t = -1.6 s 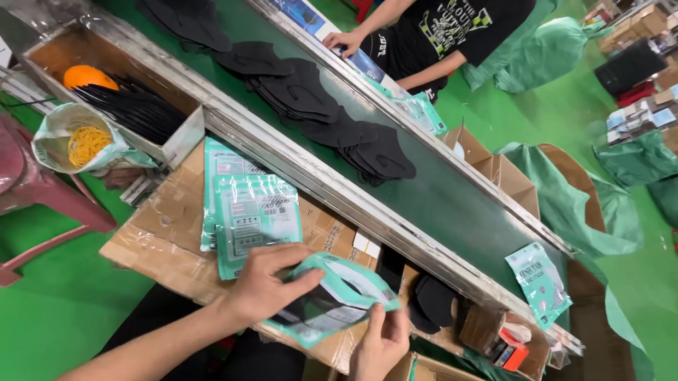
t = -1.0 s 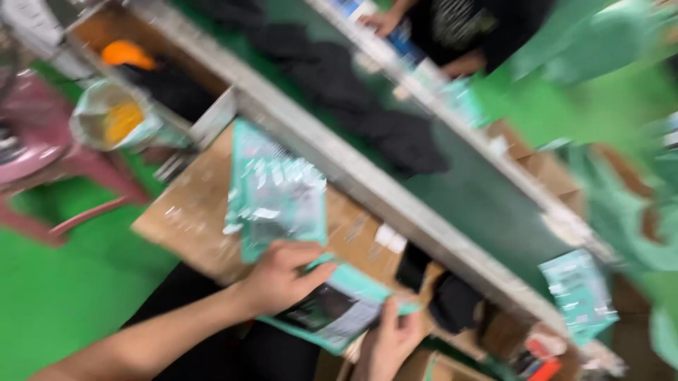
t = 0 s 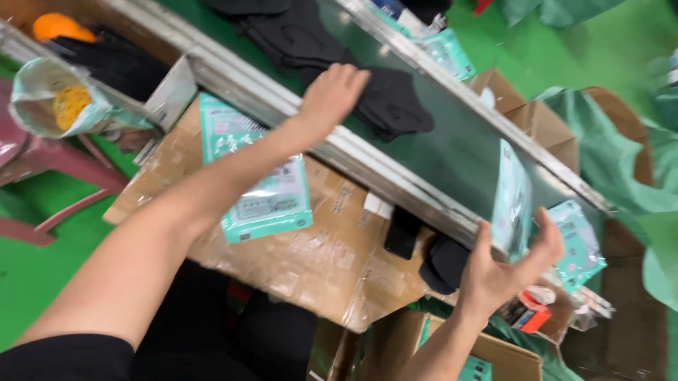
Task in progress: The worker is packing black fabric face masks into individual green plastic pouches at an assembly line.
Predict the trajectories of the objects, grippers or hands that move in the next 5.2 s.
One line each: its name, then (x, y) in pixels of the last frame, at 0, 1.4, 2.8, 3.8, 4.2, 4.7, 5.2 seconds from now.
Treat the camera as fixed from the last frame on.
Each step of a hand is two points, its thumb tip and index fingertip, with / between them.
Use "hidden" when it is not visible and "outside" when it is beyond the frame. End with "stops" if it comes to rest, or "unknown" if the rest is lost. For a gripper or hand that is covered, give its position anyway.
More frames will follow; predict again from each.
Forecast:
green mask pouch: (513, 203) (556, 242) stops
green mask pouch: (267, 197) (267, 197) (259, 184) (339, 210) (315, 276) (322, 283) (376, 259)
stack of black masks: (390, 103) (340, 269) (295, 247) (346, 209) (334, 238) (315, 287) (365, 259)
left hand: (352, 92)/(364, 75) (322, 282)/(338, 214) (284, 219)/(288, 212) (329, 285)/(339, 274) (328, 265)/(330, 253) (318, 249)/(313, 241) (353, 224)/(352, 209)
right hand: (491, 229)/(527, 226) (335, 272)/(393, 247) (319, 237)/(319, 232) (349, 247)/(350, 236) (343, 268)/(354, 257) (396, 268)/(392, 272) (397, 248)/(413, 242)

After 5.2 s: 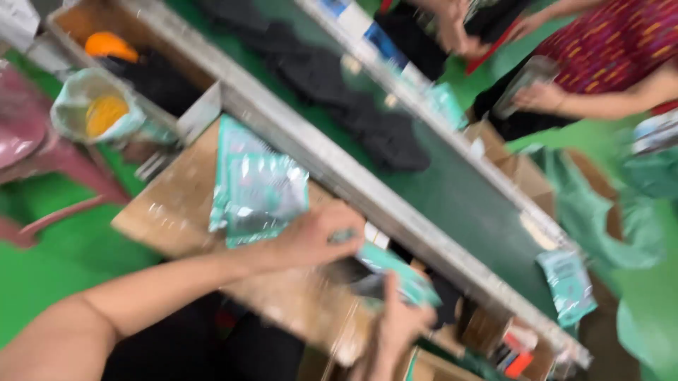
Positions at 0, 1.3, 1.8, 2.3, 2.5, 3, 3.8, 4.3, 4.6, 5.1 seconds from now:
green mask pouch: (383, 271) (561, 285) stops
green mask pouch: (266, 197) (266, 197) (266, 197) (260, 196) (263, 187) (308, 222) (341, 235) (367, 291) (334, 298) (329, 310)
stack of black masks: (390, 138) (340, 278) (329, 288) (336, 267) (283, 247) (311, 267) (339, 230) (323, 278) (304, 296) (301, 310)
left hand: (357, 244)/(357, 231) (319, 287)/(331, 252) (313, 299)/(331, 243) (265, 235)/(276, 226) (282, 237)/(292, 218) (305, 261)/(311, 253) (319, 280)/(323, 258) (335, 286)/(340, 276) (312, 260)/(312, 247) (314, 272)/(312, 262)
right hand: (392, 274)/(407, 270) (320, 290)/(374, 261) (315, 293)/(366, 267) (358, 273)/(356, 269) (308, 243)/(314, 236) (324, 265)/(336, 265) (337, 270)/(336, 262) (358, 296)/(366, 289) (365, 296)/(367, 289) (353, 298)/(351, 298)

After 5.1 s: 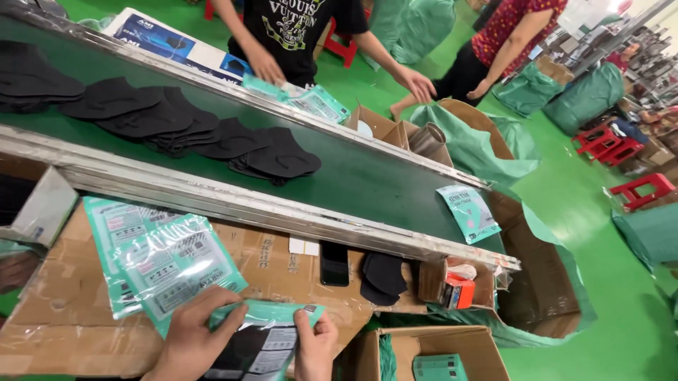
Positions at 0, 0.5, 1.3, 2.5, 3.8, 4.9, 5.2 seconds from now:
green mask pouch: (257, 339) (319, 263) (324, 252) stops
green mask pouch: (180, 270) (180, 270) (180, 270) (182, 272) (264, 265) (267, 333) (297, 310)
stack of black masks: (252, 350) (350, 259) hidden hidden hidden hidden hidden
stack of black masks: (278, 155) (278, 155) (330, 238) (292, 296) (273, 261) (257, 345) (281, 323)
left hand: (242, 308)/(237, 300) (255, 223)/(249, 191) (302, 243)/(318, 217) (209, 303)/(212, 291) (265, 323)/(262, 304) (242, 310)/(236, 305) (271, 291)/(269, 278)
right hand: (299, 313)/(299, 314) (372, 262)/(381, 263) (341, 297)/(377, 271) (300, 301)/(312, 281) (274, 309)/(272, 304) (307, 306)/(308, 303) (316, 290)/(325, 284)

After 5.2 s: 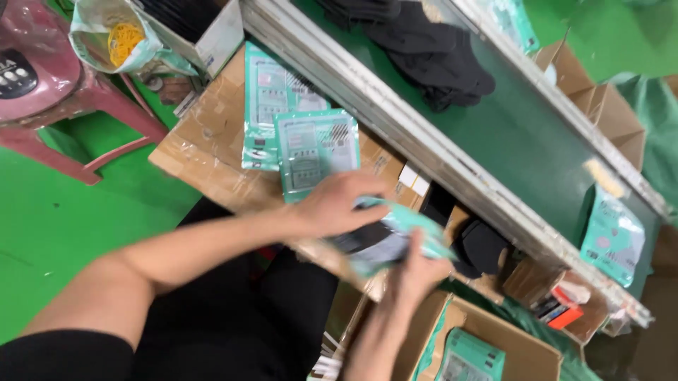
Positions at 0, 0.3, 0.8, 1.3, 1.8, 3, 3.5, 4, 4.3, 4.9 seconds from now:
green mask pouch: (390, 237) (581, 185) (613, 255) stops
green mask pouch: (318, 152) (318, 152) (318, 152) (318, 152) (333, 155) (376, 151) (368, 221) (370, 248) (361, 247) (555, 198)
stack of black masks: (447, 69) (442, 63) (414, 239) (371, 226) (393, 230) (372, 196) (366, 219) (359, 248) (352, 249) hidden
stack of black masks: hidden hidden hidden hidden hidden (454, 81) (454, 81) (454, 81) (454, 81) (435, 63)
left hand: (384, 211)/(386, 197) (451, 78)/(458, 64) (386, 248)/(424, 197) (358, 242)/(372, 194) (325, 202)/(334, 195) (355, 197)/(357, 190) (385, 239)/(397, 216) (361, 203)/(355, 198) (363, 214)/(362, 208) (452, 79)/(460, 71)
right hand: (419, 230)/(429, 228) (522, 199)/(563, 190) (389, 241)/(415, 225) (355, 238)/(403, 216) (403, 241)/(402, 238) (363, 229)/(363, 213) (374, 240)/(395, 230) (429, 245)/(423, 246) (409, 242)/(409, 240) (476, 200)/(511, 185)

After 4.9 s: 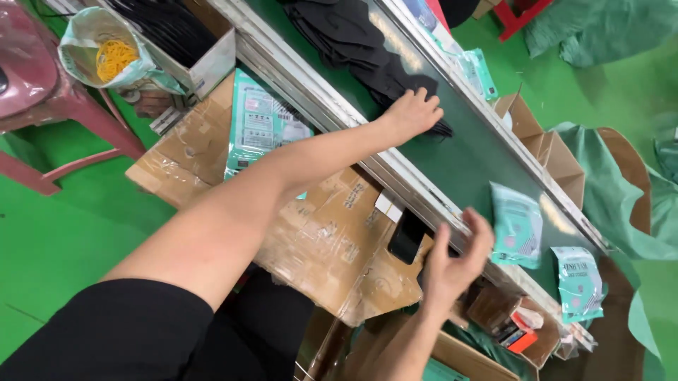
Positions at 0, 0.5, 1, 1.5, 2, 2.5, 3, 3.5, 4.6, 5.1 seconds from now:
green mask pouch: (267, 127) (267, 127) (267, 127) (267, 127) (268, 134) (272, 142) (351, 193) (365, 201) (337, 263) (511, 218)
stack of black masks: (411, 101) (363, 255) (339, 251) (337, 246) (348, 232) (301, 195) (339, 240) (370, 202) (327, 268) hidden
left hand: (425, 116)/(432, 109) (328, 268)/(358, 202) (322, 258)/(343, 217) (315, 258)/(333, 201) (290, 203)/(292, 187) (285, 172)/(291, 166) (309, 213)/(300, 181) (334, 263)/(340, 246) (340, 236)/(336, 225) (419, 158)/(439, 114)
right hand: (445, 226)/(475, 213) (350, 259)/(386, 240) (326, 259)/(377, 239) (323, 260)/(341, 253) (360, 248)/(371, 239) (322, 187)/(326, 179) (361, 235)/(364, 240) (357, 243)/(358, 235) (379, 263)/(376, 264) (502, 237)/(526, 241)

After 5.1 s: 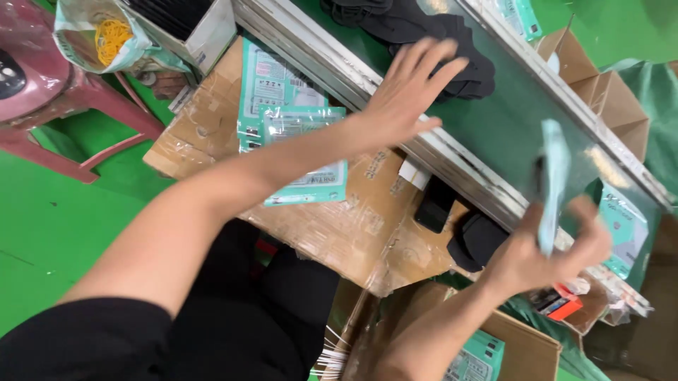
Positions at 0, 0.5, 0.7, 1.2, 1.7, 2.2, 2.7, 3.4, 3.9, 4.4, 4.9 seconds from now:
green mask pouch: (304, 155) (304, 155) (304, 155) (304, 155) (297, 141) (357, 169) (352, 151) (360, 226) (348, 245) (458, 219) (557, 180)
stack of black masks: (453, 61) (440, 249) (392, 226) (373, 223) (326, 206) (348, 218) (357, 189) (346, 234) (337, 248) (438, 220) hidden
stack of black masks: hidden hidden hidden hidden hidden hidden hidden (439, 67) (439, 67) (439, 67) (432, 166)
left hand: (441, 119)/(463, 64) (420, 237)/(449, 233) (363, 246)/(389, 173) (360, 228)/(372, 184) (314, 194)/(320, 180) (343, 230)/(342, 224) (336, 204)/(338, 193) (348, 205)/(346, 195) (348, 212)/(345, 202) (422, 173)/(423, 124) (434, 173)/(436, 169)
right hand: (540, 204)/(570, 208) (418, 233)/(446, 214) (379, 236)/(410, 213) (368, 243)/(389, 223) (350, 206)/(358, 198) (364, 217)/(374, 212) (357, 226)/(353, 215) (411, 237)/(425, 229) (406, 240)/(405, 240) (475, 222)/(486, 231) (447, 213)/(507, 197)

